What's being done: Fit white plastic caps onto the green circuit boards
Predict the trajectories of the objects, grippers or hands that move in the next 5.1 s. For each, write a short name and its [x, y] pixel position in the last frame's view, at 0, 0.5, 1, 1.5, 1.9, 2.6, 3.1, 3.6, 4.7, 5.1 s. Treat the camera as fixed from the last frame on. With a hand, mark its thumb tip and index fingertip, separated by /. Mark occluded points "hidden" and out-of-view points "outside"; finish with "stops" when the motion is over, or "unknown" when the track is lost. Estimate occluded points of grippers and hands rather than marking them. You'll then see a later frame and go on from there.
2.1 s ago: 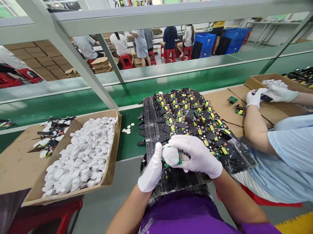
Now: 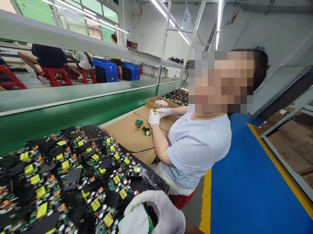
green circuit board with black flap: hidden [143, 216] [136, 226] outside outside hidden outside hidden hidden hidden
white plastic cap: hidden [138, 218] [133, 224] outside hidden hidden outside hidden hidden hidden

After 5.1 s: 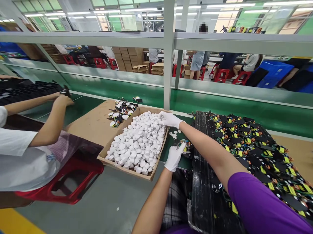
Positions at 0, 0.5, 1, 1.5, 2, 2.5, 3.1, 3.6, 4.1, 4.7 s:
green circuit board with black flap: [184, 147] [183, 146] [183, 142] [232, 166] [246, 175] [254, 179] [256, 180] [254, 178] [255, 182] [251, 187]
white plastic cap: hidden [166, 115] hidden hidden hidden hidden hidden [249, 183] [247, 185] [245, 184]
left hand: [186, 143]/[186, 145] [187, 142]/[185, 142] [181, 138]/[184, 136] [227, 159]/[231, 157] [248, 176]/[243, 161] [250, 179]/[239, 165] [249, 182]/[231, 157] [252, 185]/[230, 157] [244, 179]/[237, 163] [245, 174]/[240, 194]
right hand: [160, 123]/[158, 118] [165, 119]/[161, 112] [223, 156]/[215, 153] [255, 203]/[245, 181] [259, 195]/[258, 175] [255, 198]/[259, 169] [278, 196]/[258, 181] [259, 194]/[250, 181] [249, 198]/[244, 173] [236, 191]/[240, 172]

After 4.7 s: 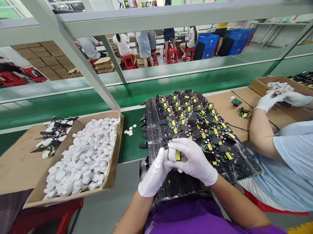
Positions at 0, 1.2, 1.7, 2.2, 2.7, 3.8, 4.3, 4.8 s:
white plastic cap: [172, 155] [173, 157] [171, 162] [171, 159] [170, 157] [171, 158] [174, 156] [171, 159]
right hand: [168, 163]/[168, 147] [168, 162]/[171, 151] [172, 166]/[169, 154] [167, 165]/[167, 148] [169, 165]/[166, 145] [167, 168]/[164, 151] [168, 160]/[166, 154] [174, 153]/[168, 153]

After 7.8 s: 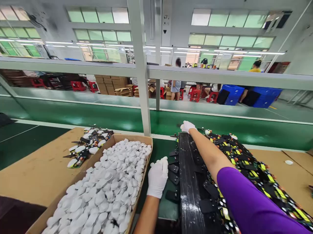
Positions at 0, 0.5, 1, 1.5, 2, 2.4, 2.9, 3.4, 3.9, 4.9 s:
green circuit board with black flap: [183, 126] [164, 140] stops
green circuit board with black flap: hidden hidden [202, 130] [202, 200] [162, 186] [162, 187] [176, 205] outside outside outside
right hand: [180, 128]/[182, 126] [188, 133]/[190, 132] [196, 126]/[196, 125] [215, 222]/[201, 192] [147, 176]/[140, 173] [136, 174]/[135, 171] outside outside outside outside

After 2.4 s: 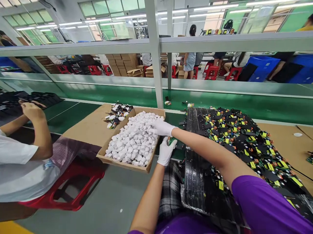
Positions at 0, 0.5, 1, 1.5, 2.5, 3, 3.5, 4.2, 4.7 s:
green circuit board with black flap: [171, 141] [179, 144] [234, 164] [237, 163] [242, 170] [233, 165] [232, 167] [240, 176] [242, 176]
white plastic cap: hidden [222, 165] [245, 170] [245, 169] [242, 167] [236, 166] [230, 164] [237, 169] [241, 170]
left hand: [176, 140]/[173, 138] [187, 143]/[181, 140] [230, 162]/[233, 154] [235, 160]/[237, 172] [239, 166]/[243, 175] [234, 161]/[239, 159] unknown
right hand: [152, 131]/[151, 130] [221, 167]/[218, 166] [245, 175]/[242, 163] [242, 173]/[241, 158] [254, 173]/[239, 157] [235, 175]/[233, 169] [229, 179]/[234, 158] [239, 181]/[244, 167] [241, 180]/[244, 165]

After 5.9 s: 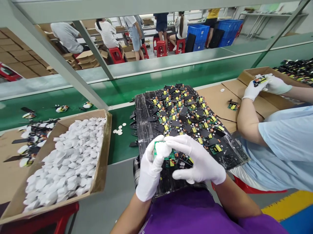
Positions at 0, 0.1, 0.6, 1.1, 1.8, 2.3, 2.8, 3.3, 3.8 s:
green circuit board with black flap: [164, 151] [165, 155] [162, 160] [161, 159] [168, 157] [173, 157] [172, 156] [172, 154] [171, 158]
white plastic cap: [163, 150] [164, 152] [161, 156] [160, 153] [168, 156] [172, 156] [171, 157] [172, 154] [172, 162]
left hand: [164, 153]/[162, 137] [157, 154]/[164, 140] [164, 165]/[169, 144] [162, 152]/[172, 143] [166, 154]/[177, 148] [169, 153]/[180, 161] [164, 156]/[180, 168] [163, 153]/[184, 165] [170, 154]/[181, 167]
right hand: [172, 173]/[167, 146] [177, 164]/[168, 147] [175, 169]/[167, 161] [168, 172]/[158, 164] [170, 168]/[164, 143] [167, 166]/[161, 150] [166, 163]/[162, 153] [163, 160]/[163, 155] [169, 152]/[161, 155]

